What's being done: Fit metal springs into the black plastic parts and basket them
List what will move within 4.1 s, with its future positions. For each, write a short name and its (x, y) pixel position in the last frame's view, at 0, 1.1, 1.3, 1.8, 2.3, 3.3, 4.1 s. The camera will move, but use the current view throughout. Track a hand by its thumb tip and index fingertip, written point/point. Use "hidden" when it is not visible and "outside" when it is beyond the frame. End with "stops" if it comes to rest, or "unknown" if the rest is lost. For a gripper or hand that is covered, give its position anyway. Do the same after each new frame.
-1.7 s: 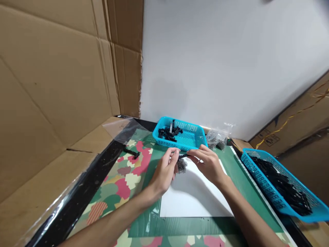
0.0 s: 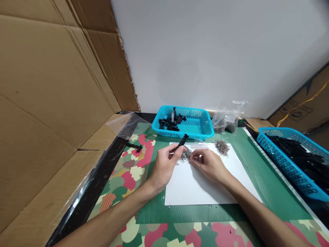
black plastic part: (181, 143) (188, 148) (187, 148) (186, 146) (190, 154) (194, 166) (195, 167)
left hand: (184, 146)/(186, 151) (192, 154)/(190, 159) (192, 152)/(190, 156) (193, 151)/(189, 158) (196, 164)/(184, 169) (198, 175)/(184, 177) (199, 177)/(185, 177)
right hand: (192, 160)/(191, 163) (190, 155)/(192, 158) (189, 155)/(189, 158) (191, 154)/(189, 155) (200, 147)/(201, 150) (199, 160)/(203, 166) (199, 163)/(203, 168)

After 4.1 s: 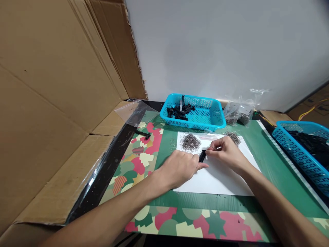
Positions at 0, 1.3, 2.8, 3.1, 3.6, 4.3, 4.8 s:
black plastic part: (203, 156) (204, 157) (208, 158) (207, 161) (207, 157) (223, 200) (206, 146)
left hand: (206, 166)/(191, 165) (208, 169)/(193, 164) (207, 166)/(197, 170) (205, 166)/(204, 165) (205, 163)/(207, 159) (214, 201)/(209, 201) (198, 153)/(202, 142)
right hand: (206, 152)/(211, 157) (212, 129)/(203, 141) (228, 136)/(230, 142) (231, 142)/(228, 143) (230, 143)/(228, 144) (228, 141)/(228, 143) (191, 159)/(191, 160)

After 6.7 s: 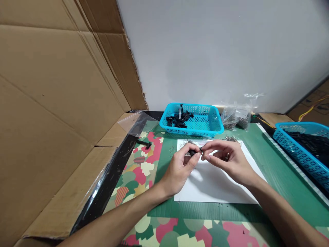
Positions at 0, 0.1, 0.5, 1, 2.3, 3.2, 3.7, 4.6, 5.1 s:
black plastic part: (196, 152) (196, 152) (196, 148) (196, 138) (205, 147) (203, 156) (210, 169) stops
left hand: (201, 153)/(201, 155) (202, 155)/(201, 157) (198, 152)/(197, 157) (192, 148)/(195, 146) (199, 149)/(202, 150) (202, 159)/(200, 153) (204, 172)/(202, 175) (207, 169)/(203, 174) (204, 170)/(203, 174)
right hand: (204, 156)/(203, 151) (203, 157)/(202, 149) (200, 156)/(200, 158) (205, 153)/(205, 157) (205, 154)/(201, 157) (210, 151)/(210, 154) (216, 140)/(209, 164) (206, 141)/(211, 166) (207, 145)/(210, 168)

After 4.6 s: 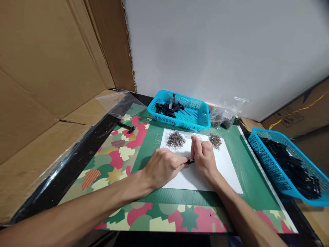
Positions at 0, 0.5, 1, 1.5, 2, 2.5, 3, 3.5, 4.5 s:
black plastic part: (190, 162) (188, 162) (190, 149) (186, 141) hidden hidden hidden hidden hidden
black plastic part: hidden hidden hidden hidden hidden hidden hidden (172, 109) (173, 123)
left hand: (187, 162)/(183, 166) (184, 162)/(183, 166) (180, 152)/(184, 145) (176, 144)/(180, 138) (176, 152)/(187, 147) (173, 155)/(183, 158) (174, 172)/(180, 174) (171, 156)/(182, 155) (171, 130)/(171, 132)
right hand: (192, 135)/(192, 159) (192, 139)/(191, 161) (223, 133)/(210, 145) (196, 137)/(193, 142) (287, 128)/(289, 138) (277, 122)/(278, 126) (176, 109)/(173, 103) (176, 111)/(175, 109) (175, 160)/(176, 160)

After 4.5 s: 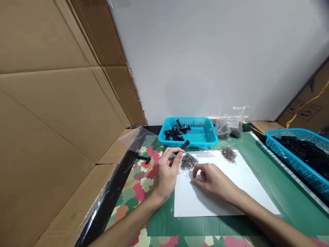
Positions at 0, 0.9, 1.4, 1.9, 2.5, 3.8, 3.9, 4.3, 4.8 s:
black plastic part: (184, 146) (194, 154) (193, 155) (195, 152) (198, 156) (203, 161) (202, 161) (196, 164) (202, 165)
left hand: (183, 153)/(183, 154) (196, 163)/(197, 165) (193, 164)/(195, 166) (196, 163)/(197, 160) (200, 169)/(196, 155) (198, 164)/(201, 162) (196, 162)/(202, 164) (197, 164)/(199, 161) (199, 169)/(197, 164)
right hand: (194, 181)/(195, 181) (196, 163)/(197, 167) (198, 164)/(197, 166) (203, 162)/(202, 164) (203, 168)/(200, 171) (200, 170)/(199, 169) (200, 170)/(198, 168) (202, 166)/(200, 167) (210, 154)/(204, 161)

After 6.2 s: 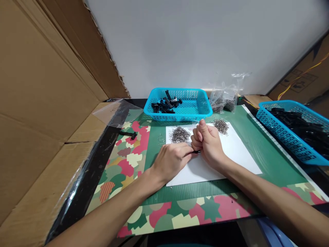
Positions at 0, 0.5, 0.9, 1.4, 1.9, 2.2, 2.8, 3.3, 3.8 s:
black plastic part: (196, 152) (192, 151) (193, 150) (197, 141) (199, 144) (199, 146) (196, 141) (195, 144) (197, 146)
left hand: (193, 153)/(194, 156) (193, 154)/(194, 157) (194, 153)/(192, 156) (191, 146)/(187, 144) (193, 148)/(189, 146) (194, 150)/(191, 148) (193, 150)/(191, 145) (194, 152)/(195, 147) (196, 155)/(196, 151)
right hand: (205, 118)/(203, 139) (199, 123)/(201, 144) (207, 118)/(206, 141) (221, 133)/(217, 132) (218, 134)/(215, 133) (219, 133)/(216, 133) (218, 136)/(219, 137) (201, 139)/(200, 140) (203, 140)/(202, 141)

